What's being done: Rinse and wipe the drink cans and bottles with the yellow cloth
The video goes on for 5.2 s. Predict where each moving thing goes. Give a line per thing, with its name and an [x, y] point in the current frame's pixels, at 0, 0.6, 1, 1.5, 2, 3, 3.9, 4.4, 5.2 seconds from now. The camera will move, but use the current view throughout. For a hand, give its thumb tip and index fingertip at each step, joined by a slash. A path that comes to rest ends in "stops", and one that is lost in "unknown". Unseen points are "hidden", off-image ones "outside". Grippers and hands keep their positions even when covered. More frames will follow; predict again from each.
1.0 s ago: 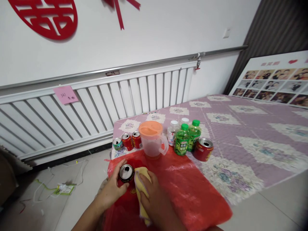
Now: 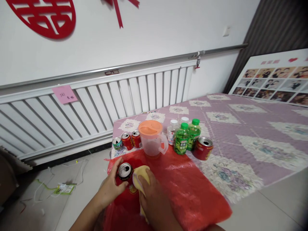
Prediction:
yellow cloth: [141, 184] [140, 183] [141, 185] [144, 187] [144, 187] [145, 189] [142, 190] [143, 190] [144, 191]
right hand: [145, 193]/[138, 175] [145, 191]/[137, 176] [144, 188]/[138, 172] [145, 186]/[140, 171] [147, 185]/[141, 169] [149, 186]/[144, 169] [145, 188]/[141, 171] stops

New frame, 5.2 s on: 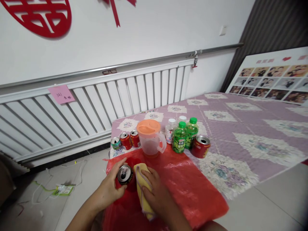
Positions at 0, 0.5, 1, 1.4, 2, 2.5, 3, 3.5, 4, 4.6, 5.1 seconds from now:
left hand: [122, 185]/[125, 159] [124, 185]/[126, 159] [128, 183]/[126, 161] [125, 182]/[122, 157] [124, 182]/[123, 157] [123, 185]/[128, 161] [131, 180]/[126, 160] [125, 180]/[122, 158] [124, 182]/[123, 159] [125, 184]/[128, 159] [131, 180]/[126, 157]

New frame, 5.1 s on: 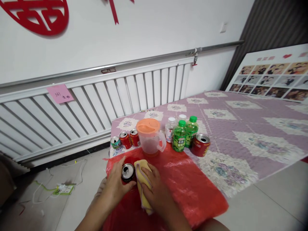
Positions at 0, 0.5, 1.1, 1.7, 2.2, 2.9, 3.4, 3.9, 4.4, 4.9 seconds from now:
left hand: [131, 179]/[126, 156] [126, 178]/[123, 156] [125, 180]/[122, 156] [125, 183]/[127, 157] [131, 179]/[125, 158] [126, 177]/[122, 154] [125, 180]/[124, 155] [127, 183]/[127, 157] [128, 182]/[127, 158] [130, 180]/[126, 158]

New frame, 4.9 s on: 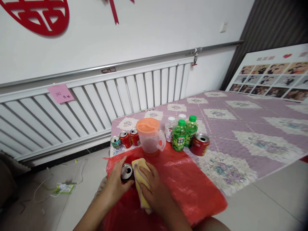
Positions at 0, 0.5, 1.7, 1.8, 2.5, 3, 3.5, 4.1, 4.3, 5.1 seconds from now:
dark red can with black rim: [127, 174] [127, 174] [133, 163] [141, 162] [190, 153] [198, 154] [194, 155] [194, 155] [194, 155] [188, 148]
yellow cloth: [141, 185] [141, 185] [163, 180] [166, 183] [170, 193] [171, 195] [170, 188] [170, 187] [170, 188] [169, 181]
left hand: [130, 179]/[126, 157] [126, 180]/[125, 156] [134, 165]/[126, 143] [142, 165]/[134, 141] [194, 156]/[191, 138] [201, 158]/[201, 142] [195, 156]/[198, 141] [191, 153]/[199, 140] [191, 153]/[199, 141] [166, 186]/[179, 174]
right hand: [143, 184]/[139, 168] [144, 185]/[138, 168] [164, 178]/[161, 163] [166, 180]/[163, 165] [168, 185]/[163, 167] [171, 189]/[165, 166] [170, 189]/[164, 169] [169, 188]/[163, 170] [169, 188]/[163, 169] [167, 182]/[162, 165]

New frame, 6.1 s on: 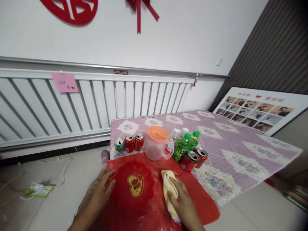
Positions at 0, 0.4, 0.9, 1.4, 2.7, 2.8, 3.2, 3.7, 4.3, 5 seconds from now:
yellow cloth: [170, 194] [172, 192] [174, 191] [174, 187] [175, 192] stops
red can with gold lettering: [139, 142] [139, 142] [139, 142] [139, 142] [137, 140] [137, 140] [133, 142] [134, 172] [135, 176] [133, 179]
left hand: [114, 177]/[116, 170] [119, 159]/[121, 156] [120, 157]/[122, 154] stops
right hand: [170, 191]/[169, 178] [170, 190]/[170, 178] [170, 189]/[172, 176] [167, 180]/[169, 171] unknown

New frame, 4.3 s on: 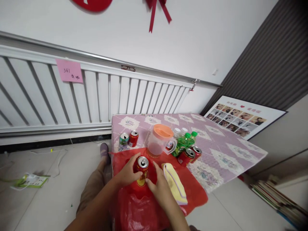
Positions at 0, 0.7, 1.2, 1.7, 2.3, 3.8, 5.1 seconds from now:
red can with gold lettering: [143, 168] [141, 170] [137, 166] [137, 165] [137, 162] [139, 162] [139, 161]
clear pitcher with orange lid: [159, 141] [159, 141] [159, 141] [159, 141] [159, 141] [158, 141] [174, 165]
left hand: [139, 173]/[140, 154] [140, 173]/[138, 154] [139, 170]/[137, 155] [139, 170]/[137, 155] [139, 166]/[137, 153] stops
right hand: [150, 178]/[153, 161] [147, 184]/[146, 168] [155, 187]/[155, 176] [148, 198]/[149, 184] [146, 197]/[146, 188] [171, 136]/[170, 142] [182, 143]/[191, 154]

